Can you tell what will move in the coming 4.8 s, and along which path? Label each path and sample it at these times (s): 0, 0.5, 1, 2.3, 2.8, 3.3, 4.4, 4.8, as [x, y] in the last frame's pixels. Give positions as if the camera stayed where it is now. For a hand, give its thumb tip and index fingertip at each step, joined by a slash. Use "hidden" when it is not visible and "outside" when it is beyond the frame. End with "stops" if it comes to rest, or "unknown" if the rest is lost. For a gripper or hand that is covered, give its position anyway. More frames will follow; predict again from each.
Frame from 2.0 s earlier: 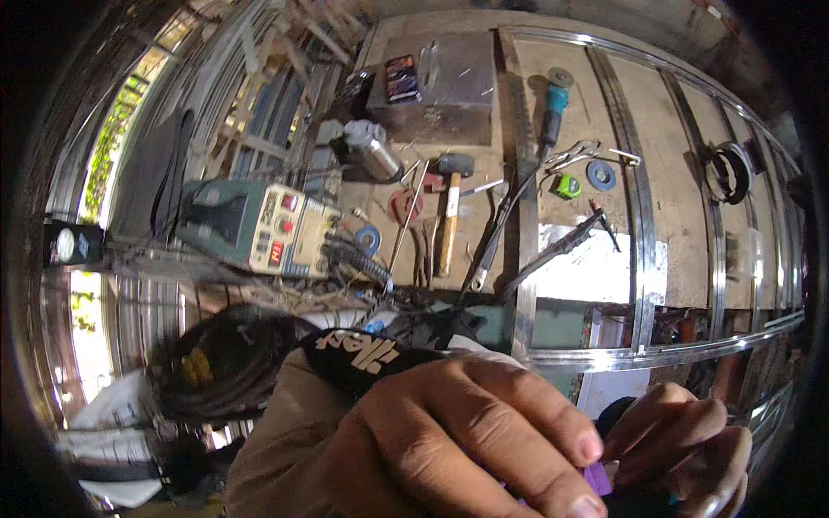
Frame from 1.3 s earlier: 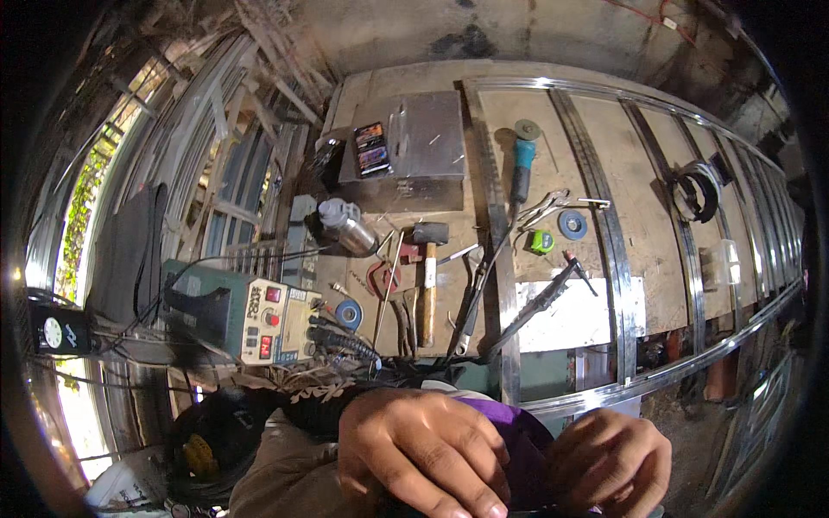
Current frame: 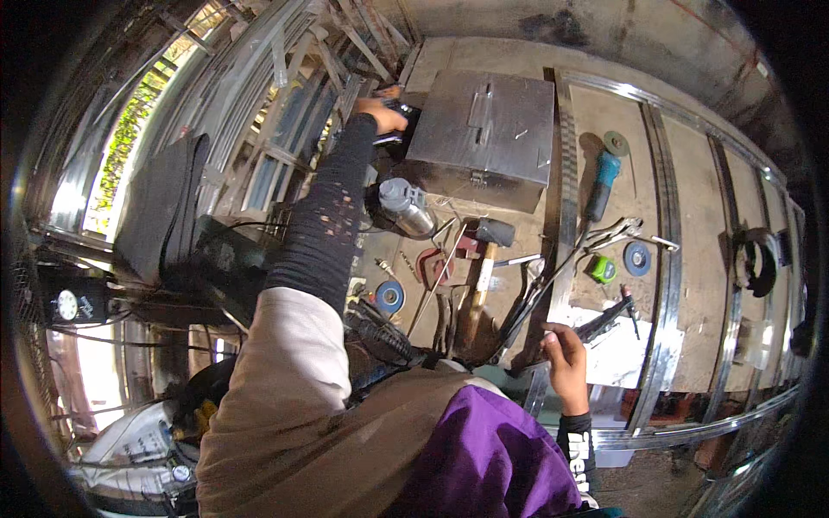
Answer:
smartphone: [396, 120] [338, 213] [330, 239] stops
steel toolbox with hinged lid: [482, 136] [482, 136] [482, 136] hidden hidden [480, 111] [496, 97] [488, 99]
left hand: [401, 131]/[373, 111] [343, 199]/[332, 186] [343, 153]/[326, 143] unknown
right hand: [547, 335]/[542, 329] [570, 368]/[566, 361] [552, 269]/[563, 249] [504, 231]/[498, 205] [527, 156]/[530, 158] [519, 135]/[513, 146] [521, 86]/[534, 77] [530, 98]/[542, 83]

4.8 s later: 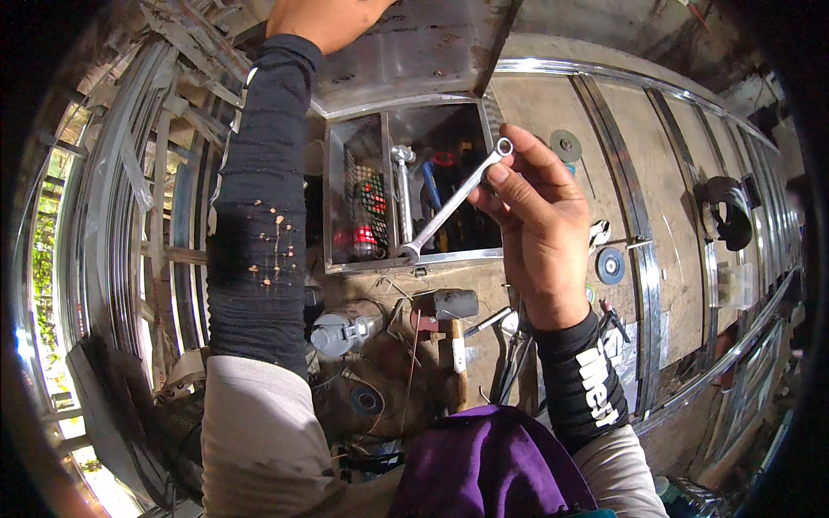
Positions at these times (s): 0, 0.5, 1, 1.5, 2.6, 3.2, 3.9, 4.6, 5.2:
steel toolbox with hinged lid: [408, 142] [374, 146] [387, 194] [407, 191] stops
silver combination wrench: [456, 198] [538, 310] [624, 363] [662, 348] [606, 182] [597, 188] [611, 183] [605, 189] [620, 214]
bent steel rod handle: [632, 227] [632, 227] [632, 227] [632, 227] [632, 214] [633, 212] [632, 203] stops
left hand: outside [310, 6]/[292, 1] [321, 167]/[310, 153] [550, 385]/[545, 362] [606, 220]/[595, 227] [604, 223]/[596, 227] [595, 206]/[591, 204] [593, 199]/[591, 196] [597, 199]/[598, 194]
right hand: [497, 171]/[504, 131] [554, 297]/[545, 276] [629, 370]/[627, 365] [666, 354]/[666, 344] [603, 173]/[596, 159] [592, 182]/[585, 171] [608, 170]/[607, 165] [604, 179]/[603, 178] [631, 215]/[629, 217]

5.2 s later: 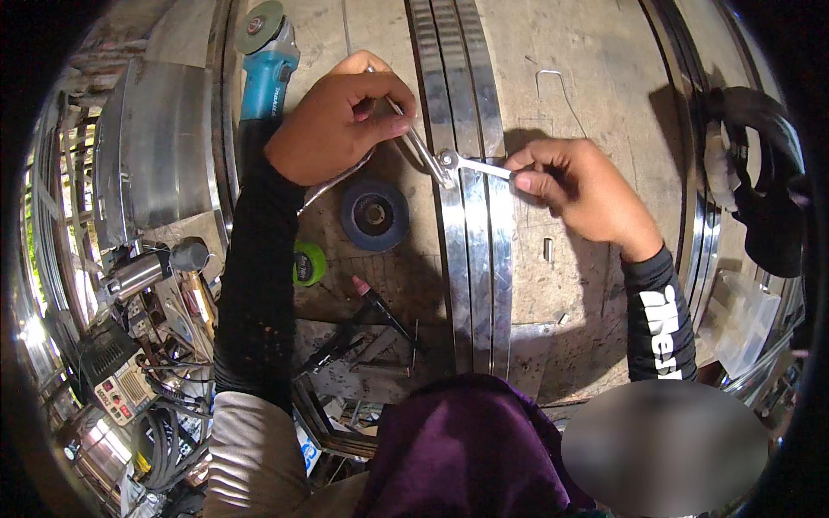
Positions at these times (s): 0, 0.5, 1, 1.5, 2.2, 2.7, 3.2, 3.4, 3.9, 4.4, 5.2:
silver combination wrench: [490, 170] [462, 126] [467, 132] [477, 125] [488, 155] [461, 130] [470, 137] [480, 146] [563, 113] [619, 156] [513, 129]
bent steel rod handle: [414, 140] [414, 133] [405, 135] [411, 134] [409, 134] [423, 147] [423, 151] [434, 154] [461, 163] [451, 164] [482, 182]
left hand: [403, 128]/[405, 118] [425, 147]/[410, 116] [415, 151]/[405, 118] [427, 148]/[414, 116] [431, 146]/[419, 113] [409, 159]/[407, 123] [419, 161]/[406, 125] [412, 153]/[403, 122] [389, 152]/[381, 116] [375, 157]/[345, 113] [409, 163]/[354, 169]
right hand: [524, 179]/[518, 183] [466, 106]/[467, 96] [482, 104]/[478, 97] [495, 104]/[494, 102] [509, 162]/[504, 154] [473, 108]/[472, 97] [483, 125]/[487, 116] [494, 143]/[503, 139] [594, 126]/[589, 137] [636, 180]/[630, 183] [533, 114]/[547, 116]

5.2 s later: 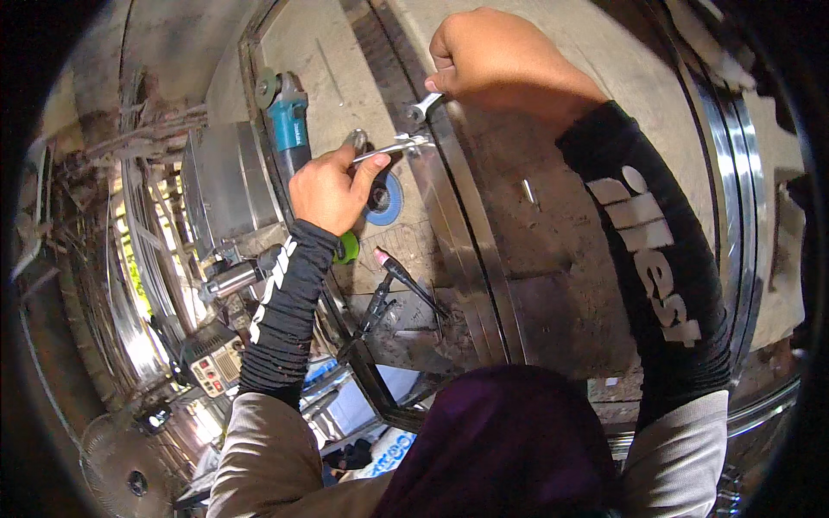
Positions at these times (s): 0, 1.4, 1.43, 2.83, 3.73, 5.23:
silver combination wrench: [431, 98] [418, 126] [418, 127] [426, 121] [399, 123] [433, 115]
left hand: [383, 157]/[349, 173] [381, 169]/[353, 172] [381, 169]/[352, 172] [383, 159]/[355, 159] [396, 165]/[377, 190] [388, 162]/[362, 171]
right hand: [440, 79]/[462, 73] [414, 111]/[427, 97] [416, 111]/[428, 97] [426, 106]/[441, 92] [394, 120]/[386, 105] [438, 111]/[455, 100]

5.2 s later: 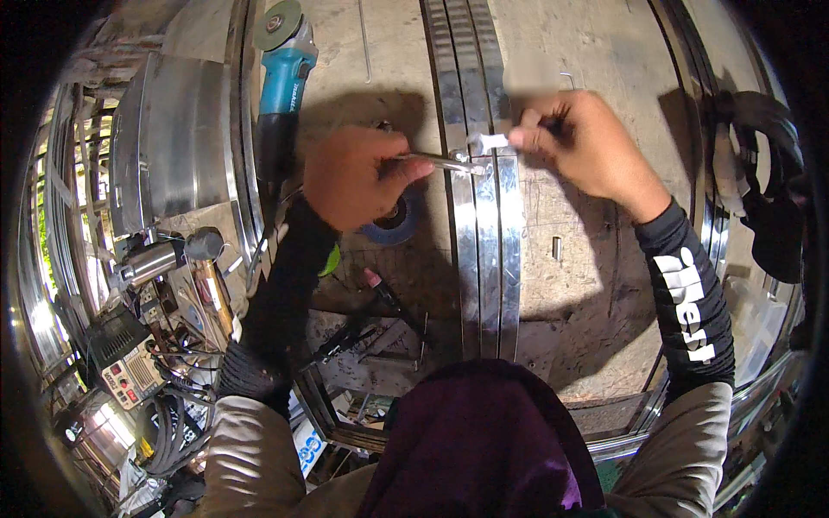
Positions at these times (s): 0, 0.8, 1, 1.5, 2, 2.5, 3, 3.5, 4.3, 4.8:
silver combination wrench: [499, 140] [465, 141] [468, 124] [476, 123] [496, 112] [481, 129] [493, 119] [484, 103] [662, 221] [662, 221]
bent steel rod handle: [438, 162] [439, 159] [434, 162] [434, 162] [435, 159] [423, 145] [434, 139] [430, 127] [407, 146] [407, 146]
left hand: [434, 171]/[390, 168] [435, 168]/[391, 161] [431, 171]/[388, 165] [429, 166]/[385, 162] [436, 167]/[398, 165] [524, 281]/[477, 262] [519, 261]/[484, 246] [522, 251]/[483, 238] [524, 254]/[439, 231] [498, 238]/[451, 233]
right hand: [511, 140]/[527, 135] [487, 151]/[476, 150] [493, 147]/[482, 145] [493, 121]/[495, 122] [472, 173]/[477, 141] [495, 162]/[495, 142] [502, 145]/[498, 126] [496, 147]/[493, 123] [663, 323]/[667, 323] [571, 399]/[574, 393]

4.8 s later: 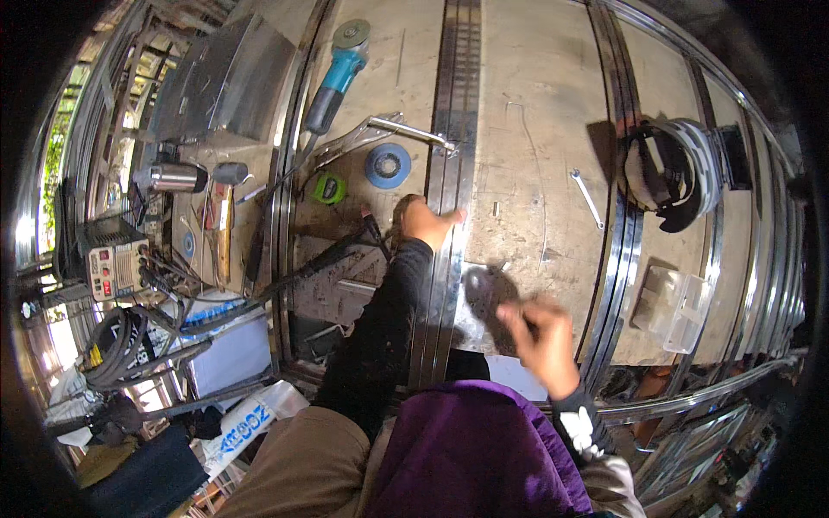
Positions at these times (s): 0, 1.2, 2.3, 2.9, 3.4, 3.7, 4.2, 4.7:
silver combination wrench: [587, 198] [587, 198] [587, 198] [587, 198] [561, 172] [478, 114] [444, 117] [468, 128]
left hand: [461, 215]/[427, 208] [481, 203]/[454, 204] [481, 203]/[456, 203] [481, 208]/[460, 207] [453, 224]/[439, 219] [444, 221]/[431, 223] [443, 227]/[430, 227] [446, 228]/[431, 225]
right hand: [506, 312]/[509, 310] [423, 120]/[419, 112] [413, 131]/[415, 124] [618, 179]/[622, 176] [588, 193]/[586, 184] [483, 112]/[494, 112] [438, 114]/[438, 108] [480, 127]/[487, 122]

